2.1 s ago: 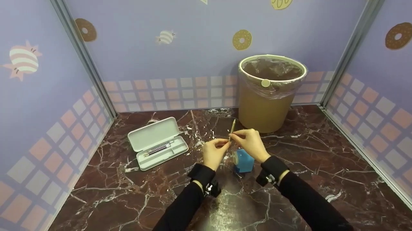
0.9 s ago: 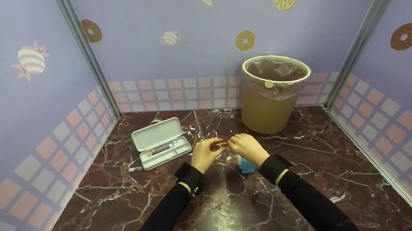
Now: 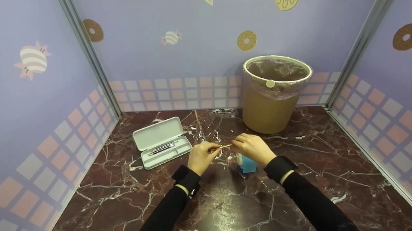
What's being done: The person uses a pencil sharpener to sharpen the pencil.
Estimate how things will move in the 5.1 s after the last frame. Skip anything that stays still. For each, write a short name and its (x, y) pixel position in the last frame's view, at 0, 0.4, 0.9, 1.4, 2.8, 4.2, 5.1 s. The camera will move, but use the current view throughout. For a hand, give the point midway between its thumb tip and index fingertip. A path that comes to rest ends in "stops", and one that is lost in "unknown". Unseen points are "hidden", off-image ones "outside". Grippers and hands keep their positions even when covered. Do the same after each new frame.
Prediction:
wooden pencil: (225, 147) (221, 149) (195, 150) (171, 148) (161, 151) stops
left hand: (218, 145) (213, 148) (181, 151) (146, 157) (149, 157) (149, 155) (213, 159)
right hand: (230, 143) (229, 144) (208, 142) (190, 140) (177, 141) (188, 138) (238, 150)

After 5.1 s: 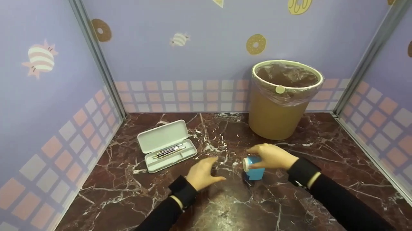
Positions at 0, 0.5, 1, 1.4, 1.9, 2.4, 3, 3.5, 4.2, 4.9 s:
blue hand-crank pencil sharpener: (254, 168) (254, 167) (250, 164) (249, 161) (247, 160) (246, 167) (244, 169) (242, 164) (242, 162) (235, 169)
left hand: (218, 165) (234, 170) (238, 167) (245, 165) (242, 165) (239, 170) (236, 170) (239, 168) (239, 165) (232, 167)
right hand: (244, 157) (252, 162) (251, 158) (249, 156) (248, 158) (246, 160) (243, 164) (243, 160) (242, 162) (240, 171)

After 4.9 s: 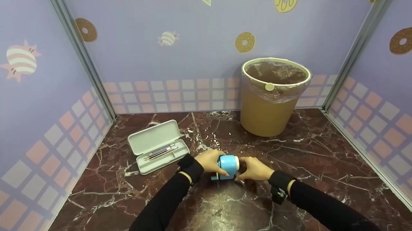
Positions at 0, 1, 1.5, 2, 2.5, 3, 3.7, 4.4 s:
clear blue shavings drawer: hidden hidden hidden hidden (243, 170) (254, 167) (278, 115) (298, 75)
right hand: (233, 169) (230, 168) (230, 168) (231, 168) (245, 167) (257, 164) (280, 112) (298, 75)

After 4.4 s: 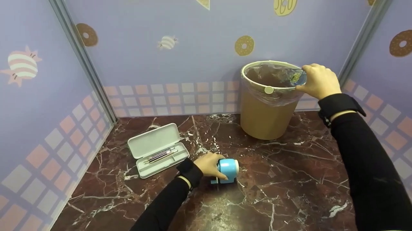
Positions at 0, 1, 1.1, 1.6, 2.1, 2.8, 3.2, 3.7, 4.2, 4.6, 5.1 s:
clear blue shavings drawer: (297, 78) hidden hidden hidden hidden (288, 72) (290, 74) (283, 92) (259, 146) (249, 171) (243, 176)
right hand: (297, 78) (274, 70) (273, 71) (273, 76) (274, 73) (290, 73) (290, 74) (285, 91) (261, 144) (252, 167) (245, 171)

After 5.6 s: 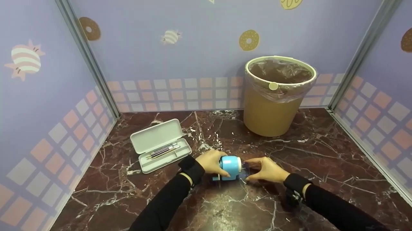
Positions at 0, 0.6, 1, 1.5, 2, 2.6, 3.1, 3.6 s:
blue hand-crank pencil sharpener: (230, 167) (230, 167) (230, 167) (230, 167) (245, 161) (304, 148) (321, 149) (319, 144)
left hand: (226, 166) (226, 166) (226, 166) (227, 166) (223, 154) (205, 140) stops
right hand: (242, 168) (233, 169) (231, 169) (229, 169) (246, 164) (302, 154) (320, 155) (315, 140)

